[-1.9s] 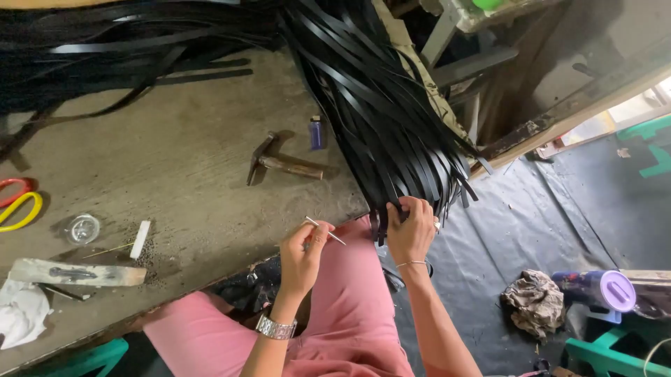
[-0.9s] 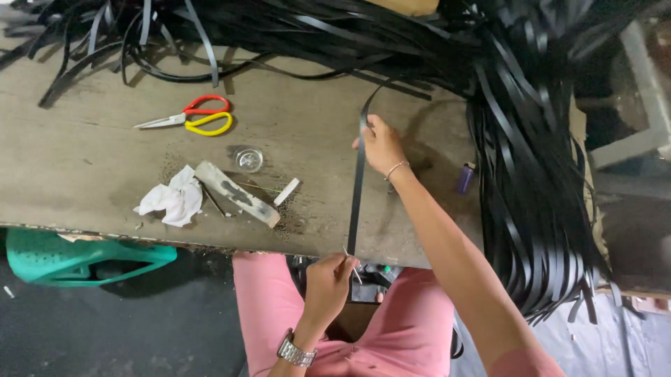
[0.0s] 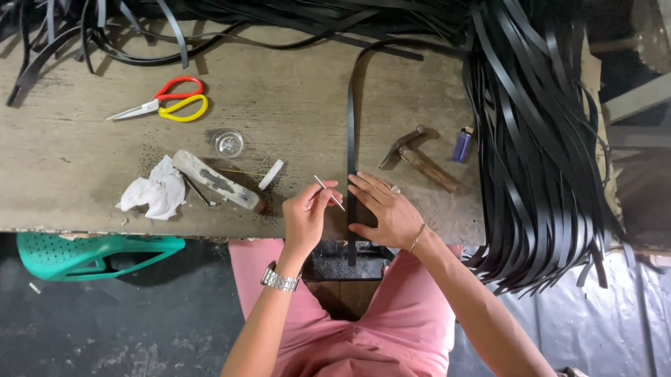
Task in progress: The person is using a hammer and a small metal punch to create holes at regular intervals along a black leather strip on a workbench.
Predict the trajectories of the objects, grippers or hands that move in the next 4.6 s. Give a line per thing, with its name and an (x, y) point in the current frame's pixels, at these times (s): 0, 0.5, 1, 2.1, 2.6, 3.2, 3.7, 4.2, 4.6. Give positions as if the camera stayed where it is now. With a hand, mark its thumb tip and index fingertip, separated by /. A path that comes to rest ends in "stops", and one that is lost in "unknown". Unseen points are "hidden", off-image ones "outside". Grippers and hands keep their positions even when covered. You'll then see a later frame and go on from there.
thin metal punch: (329, 193) (332, 188) (337, 188) (338, 196) (353, 188) (319, 193) (338, 188) stops
left hand: (327, 188)/(336, 184) (329, 185)/(336, 181) (340, 186)/(341, 185) (339, 203)/(343, 197) (319, 192)/(320, 174) (318, 190)/(324, 188) (336, 182)/(340, 178) stops
right hand: (346, 226)/(349, 188) (346, 222)/(349, 187) (345, 223)/(350, 187) (344, 205)/(342, 203) (373, 203)/(371, 192) (342, 213)/(346, 180) (346, 224)/(352, 181) stops

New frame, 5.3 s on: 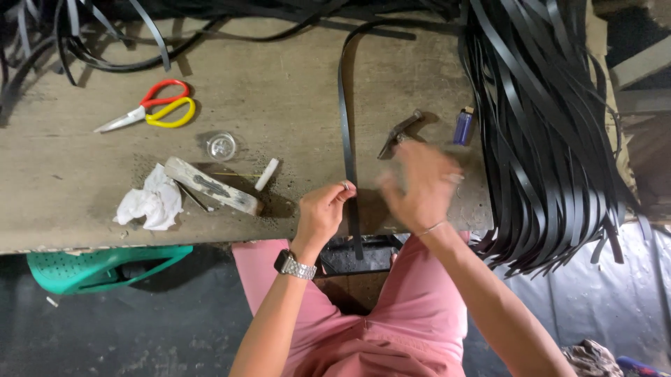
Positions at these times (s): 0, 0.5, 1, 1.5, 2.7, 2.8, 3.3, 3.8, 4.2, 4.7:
wooden-handled hammer: (409, 140) (409, 179) (389, 196) (417, 161) (417, 161) (417, 161) (417, 161) (387, 198) (388, 195) (413, 165)
right hand: (387, 173)/(396, 146) (407, 203)/(422, 206) (395, 219)/(404, 208) (407, 176)/(410, 159) (350, 233)/(354, 189) (350, 233)/(355, 190) (424, 181)/(438, 163) (400, 217)/(408, 216) (403, 214)/(412, 217) (382, 196)/(375, 178)

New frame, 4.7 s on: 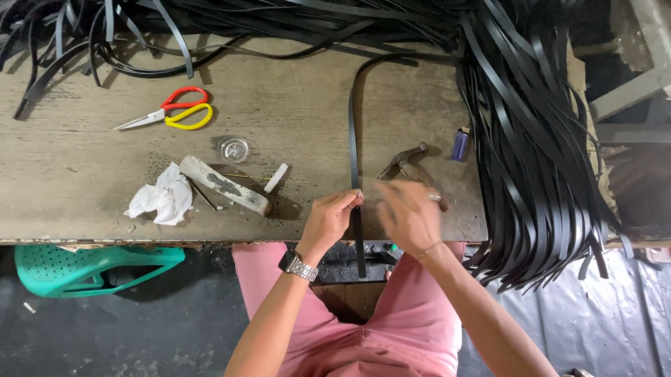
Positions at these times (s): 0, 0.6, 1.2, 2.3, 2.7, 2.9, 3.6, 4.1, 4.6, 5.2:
wooden-handled hammer: (412, 174) (412, 174) (412, 174) (398, 199) (417, 183) (412, 174) (415, 178) (415, 178) (414, 176) (418, 204)
left hand: (355, 199)/(362, 203) (348, 187)/(354, 190) (356, 195)/(361, 200) (359, 202)/(362, 205) (358, 203)/(364, 204) (359, 202)/(363, 204) (347, 187)/(354, 194) (351, 189)/(358, 199) (357, 201)/(361, 202) (359, 201)/(363, 200)
right hand: (384, 203)/(378, 185) (358, 230)/(360, 201) (382, 204)/(384, 184) (401, 221)/(411, 213) (413, 198)/(425, 192) (423, 193)/(425, 174) (355, 227)/(363, 206) (357, 228)/(358, 202) (413, 194)/(427, 183) (409, 221)/(420, 215)

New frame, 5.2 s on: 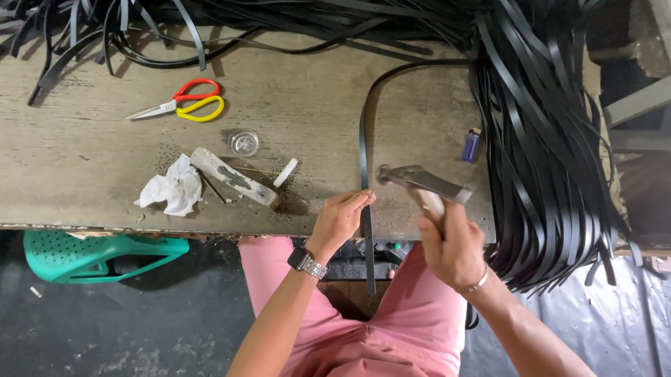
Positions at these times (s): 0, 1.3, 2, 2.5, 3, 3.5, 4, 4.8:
wooden-handled hammer: (431, 203) (433, 172) (433, 172) (423, 184) (398, 192) (428, 171) stops
thin metal punch: (370, 196) (355, 184) (363, 188) (368, 193) (368, 195) (367, 192) (347, 182) (358, 185)
left hand: (368, 198)/(372, 198) (356, 183)/(361, 185) (364, 190)/(368, 194) (366, 197)/(369, 196) (364, 197)/(369, 199) (363, 196)/(370, 195) (346, 179)/(355, 185) (357, 185)/(363, 189)
right hand: (420, 220)/(431, 215) (366, 224)/(370, 199) (372, 218)/(373, 189) (416, 203)/(428, 193) (398, 215)/(407, 202) (413, 193)/(415, 171) (362, 225)/(367, 202) (364, 228)/(368, 200)

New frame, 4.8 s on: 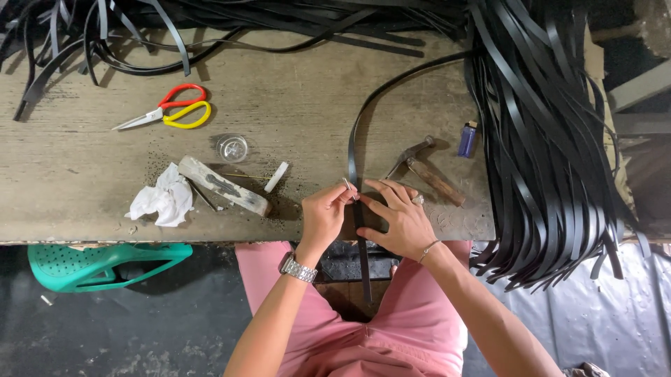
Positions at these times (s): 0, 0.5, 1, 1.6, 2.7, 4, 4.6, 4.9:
wooden-handled hammer: (425, 172) (432, 173) (406, 195) (417, 170) (418, 176) (389, 194) (417, 177) (420, 171)
right hand: (359, 232)/(362, 202) (429, 179)/(440, 175) (406, 208)/(416, 206) (421, 185)/(421, 165) (358, 227)/(366, 205) (391, 214)/(402, 201) (415, 193)/(426, 179) (400, 189)/(398, 175)

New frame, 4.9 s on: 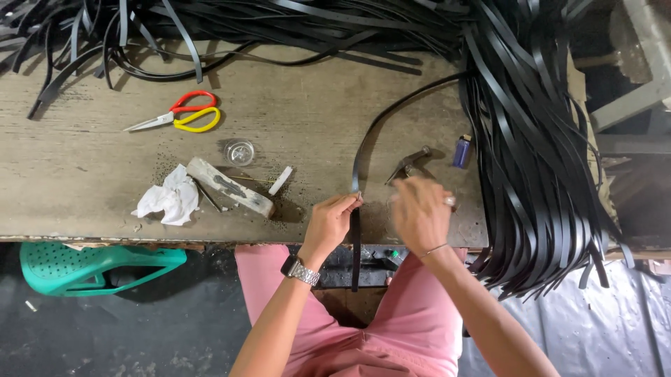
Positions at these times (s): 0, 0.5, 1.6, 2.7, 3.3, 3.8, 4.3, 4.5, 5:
wooden-handled hammer: (416, 176) (416, 176) (416, 176) (387, 198) (417, 178) stops
thin metal punch: (359, 197) (336, 187) (353, 194) (359, 200) (357, 196) (330, 183) (345, 187) stops
left hand: (355, 200)/(362, 202) (338, 186)/(346, 191) (348, 200)/(358, 201) (352, 202)/(361, 202) (354, 201)/(361, 202) (329, 183)/(338, 184) (344, 187)/(350, 189) stops
right hand: (399, 195)/(397, 181) (358, 222)/(363, 206) (373, 209)/(374, 192) (388, 217)/(398, 213) (392, 196)/(395, 177) (357, 221)/(361, 197) (358, 227)/(359, 204) stops

